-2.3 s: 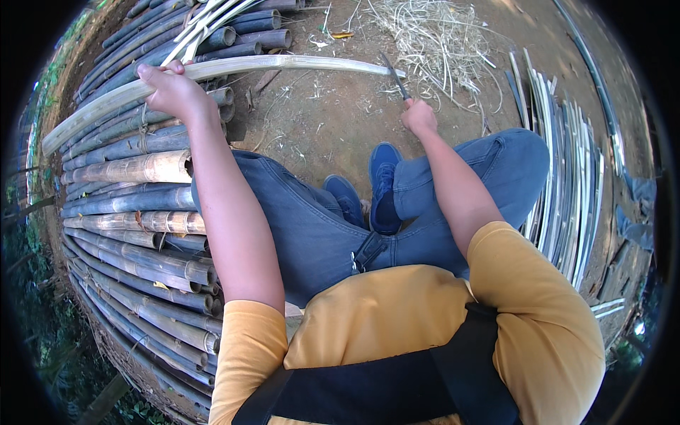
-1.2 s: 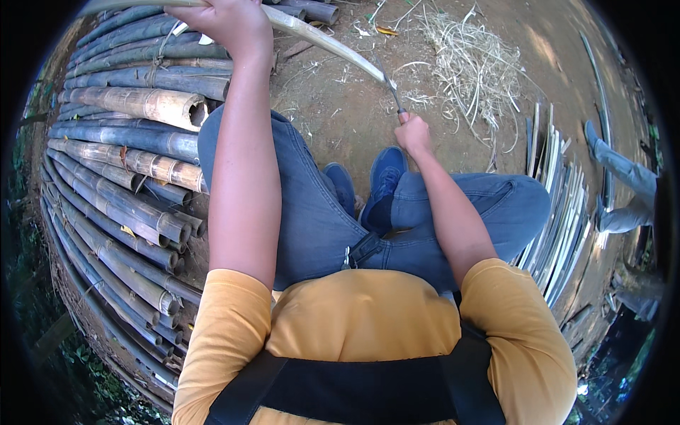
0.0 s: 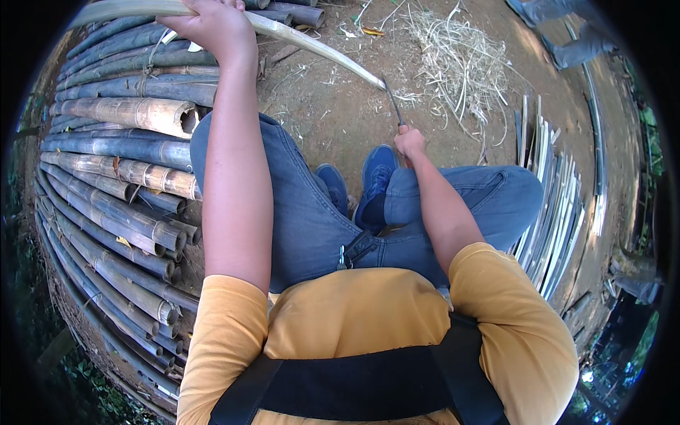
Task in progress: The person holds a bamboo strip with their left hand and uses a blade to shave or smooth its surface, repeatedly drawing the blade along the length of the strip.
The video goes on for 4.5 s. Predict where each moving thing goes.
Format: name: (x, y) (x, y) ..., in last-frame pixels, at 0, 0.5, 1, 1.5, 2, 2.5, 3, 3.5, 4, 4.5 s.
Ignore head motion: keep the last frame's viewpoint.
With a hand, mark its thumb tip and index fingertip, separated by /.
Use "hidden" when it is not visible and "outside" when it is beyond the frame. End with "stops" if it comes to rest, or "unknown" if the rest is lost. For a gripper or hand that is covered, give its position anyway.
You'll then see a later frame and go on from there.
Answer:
long bamboo strip: (257, 23) (221, 19) (244, 30) (257, 31) (259, 33) (257, 22) (242, 12) (255, 5) (249, 4) (243, 9)
machete with wooden handle: (395, 106) (354, 60) (363, 82) (344, 82) (382, 94) (391, 101) (410, 105) (370, 75) (352, 66) (334, 63)
left hand: outside (141, 27)/(206, 8) (134, 46)/(208, 23) (134, 43)/(206, 21) (135, 42)/(211, 21) (148, 21)/(213, 6) (176, 2)/outside outside outside outside
right hand: (399, 133)/(403, 136) (376, 104)/(382, 106) (376, 131)/(381, 132) (372, 125)/(374, 131) (388, 124)/(391, 128) (395, 127)/(397, 135) (400, 129)/(397, 132) (370, 121)/(377, 121) (358, 119)/(366, 114) (357, 123)/(363, 114)

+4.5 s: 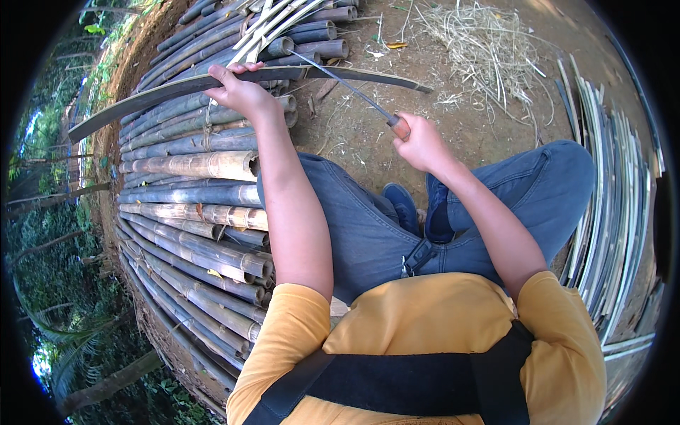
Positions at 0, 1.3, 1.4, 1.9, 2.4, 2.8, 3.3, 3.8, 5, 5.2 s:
long bamboo strip: (260, 73) (258, 76) (263, 75) (258, 75) (258, 74) (264, 71) (268, 79) (275, 77) (269, 76) (266, 86)
machete with wooden handle: (358, 92) (408, 89) (424, 98) (395, 89) (381, 86) (381, 86) (424, 100) (399, 92) (440, 108) (436, 109)
left hand: (210, 70)/(216, 70) (213, 70)/(221, 72) (213, 69)/(222, 72) (216, 66)/(220, 70) (222, 61)/(218, 70) (219, 63)/(206, 71) (212, 71)/(215, 79) (209, 74)/(202, 86) (211, 75)/(212, 79) (209, 84)/(202, 98)
right hand: (396, 141)/(399, 131) (429, 112)/(433, 113) (438, 116)/(442, 119) (413, 118)/(417, 120) (409, 122)/(412, 122) (409, 118)/(412, 120) (430, 116)/(431, 118) (421, 116)/(424, 121) (450, 124)/(453, 128) (443, 125)/(446, 127)

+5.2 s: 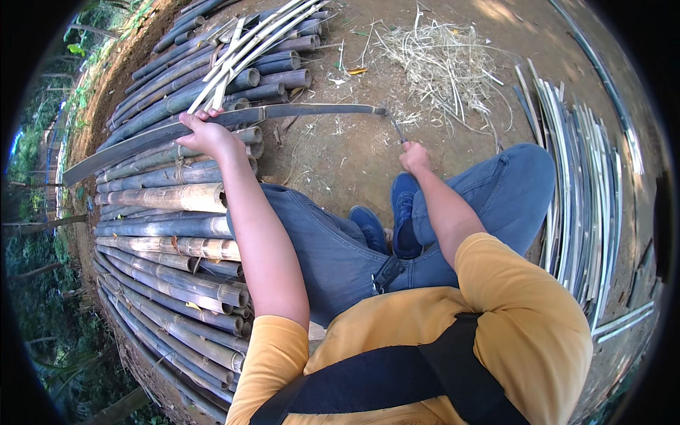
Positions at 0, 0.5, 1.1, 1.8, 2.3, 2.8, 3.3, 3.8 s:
long bamboo strip: (234, 117) (234, 116) (222, 119) (222, 117) (231, 118) (253, 123) (256, 118) (233, 101)
machete with wooden handle: (397, 129) (403, 129) (351, 99) (411, 115) (485, 67) (476, 101) (425, 105) (418, 122)
left hand: (182, 115)/(175, 129) (184, 116)/(181, 122) (184, 111)/(189, 115) (194, 106)/(202, 109) (195, 109)/(202, 112) (189, 120)/(198, 126) (183, 118)/(194, 128) (198, 100)/(197, 92)
right hand: (405, 143)/(408, 145) (409, 143)/(413, 146) (374, 127)/(377, 129) (415, 130)/(414, 132) (499, 83)/(508, 86) (486, 129)/(492, 134) (456, 150)/(460, 147) (437, 117)/(440, 106)

